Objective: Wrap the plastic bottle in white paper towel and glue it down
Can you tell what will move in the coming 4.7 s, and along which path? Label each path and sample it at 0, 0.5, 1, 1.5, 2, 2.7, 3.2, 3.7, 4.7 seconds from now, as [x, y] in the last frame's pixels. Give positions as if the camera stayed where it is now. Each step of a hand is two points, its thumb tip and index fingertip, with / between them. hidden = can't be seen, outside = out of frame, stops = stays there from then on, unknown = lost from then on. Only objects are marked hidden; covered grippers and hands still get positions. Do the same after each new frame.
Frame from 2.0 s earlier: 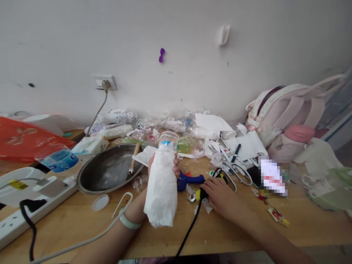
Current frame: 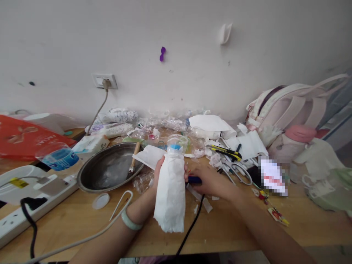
plastic bottle wrapped in white paper towel: [172, 186] [175, 193] [180, 177] [177, 165] [179, 165] [180, 167] [180, 165] [179, 164] [180, 170]
blue hot glue gun: [193, 180] [194, 175] [221, 152] [214, 156] [208, 161] [208, 161] [208, 161] [209, 161] [212, 160]
left hand: [164, 155]/[182, 163] [166, 167]/[186, 173] [174, 162]/[177, 156] [182, 160]/[168, 151] [186, 166]/[172, 152] [184, 165]/[172, 152] [186, 166]/[172, 153] [185, 166]/[170, 155] [175, 165]/[169, 155]
right hand: [195, 182]/[189, 176] [192, 179]/[190, 174] [207, 158]/[211, 166] [201, 164]/[208, 170] [202, 167]/[205, 170] [203, 168]/[205, 171] [202, 166]/[203, 163] [203, 166]/[203, 163] [204, 165]/[205, 166]

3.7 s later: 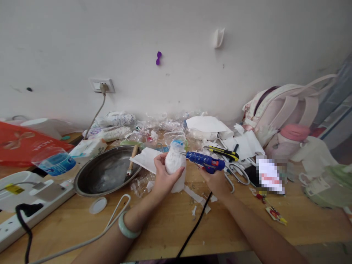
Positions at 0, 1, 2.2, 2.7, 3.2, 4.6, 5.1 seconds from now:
plastic bottle wrapped in white paper towel: [175, 166] [177, 171] [192, 198] [193, 200] [189, 192] [194, 194] [194, 194]
blue hot glue gun: [204, 161] [207, 160] hidden hidden [179, 170] stops
large grey-handled scissors: [229, 169] [229, 169] [229, 169] [229, 169] [229, 169] [246, 153] [227, 156]
folded white paper towel piece: [146, 159] [146, 159] [146, 159] [146, 159] [146, 159] [149, 158] [153, 153]
left hand: [182, 167]/[167, 156] [172, 166]/[166, 157] [192, 177]/[187, 179] [194, 180]/[199, 186] [187, 171]/[194, 179] [161, 167]/[152, 173] [164, 157]/[159, 156]

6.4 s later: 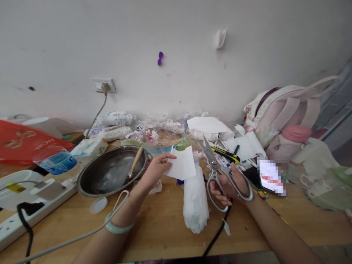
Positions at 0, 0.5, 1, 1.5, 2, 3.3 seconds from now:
large grey-handled scissors: [217, 167] [218, 170] [215, 182] [213, 179] [210, 177] [206, 177]
folded white paper towel piece: [181, 163] [169, 146] [163, 148] [174, 157] [174, 159] [169, 156]
left hand: [172, 165]/[175, 159] [167, 155]/[165, 145] [171, 159]/[163, 143] [184, 170]/[182, 157] [185, 168]/[182, 156] [179, 163]/[178, 154]
right hand: [231, 160]/[214, 189] [233, 163]/[214, 196] [235, 173]/[224, 208] [235, 171]/[221, 201] [219, 180]/[217, 197] [208, 181]/[214, 195]

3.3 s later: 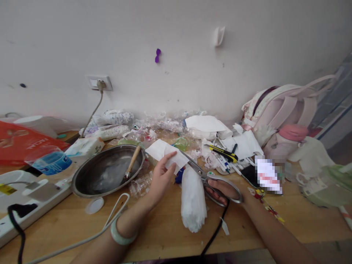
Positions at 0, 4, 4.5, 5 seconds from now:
folded white paper towel piece: [167, 155] [176, 159] [181, 161] [182, 162]
left hand: [177, 163]/[177, 153] [184, 171]/[182, 155] [188, 175]/[188, 159] [188, 175]/[188, 160]

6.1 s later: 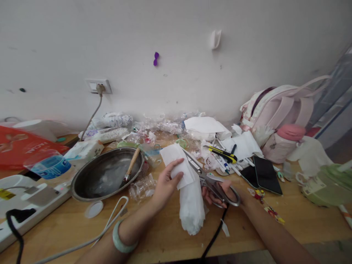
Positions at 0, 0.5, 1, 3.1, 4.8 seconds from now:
folded white paper towel piece: [177, 165] [181, 166] [182, 167] [178, 163] [170, 157]
left hand: [183, 172]/[182, 160] [186, 175]/[182, 157] [186, 175]/[183, 158] [181, 172]/[177, 155] [172, 168]/[168, 153]

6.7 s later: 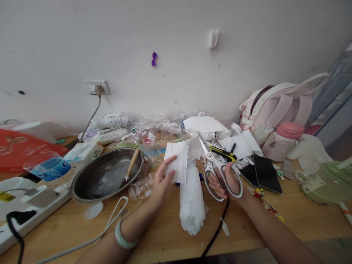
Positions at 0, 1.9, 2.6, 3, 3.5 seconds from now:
large grey-handled scissors: [212, 159] [203, 180] stops
left hand: [175, 170]/[174, 158] [173, 162]/[172, 152] [173, 166]/[174, 154] stops
right hand: [229, 160]/[217, 180] [215, 178]/[208, 199] [221, 192]/[208, 201] [216, 191]/[208, 201] [219, 198]/[209, 198]

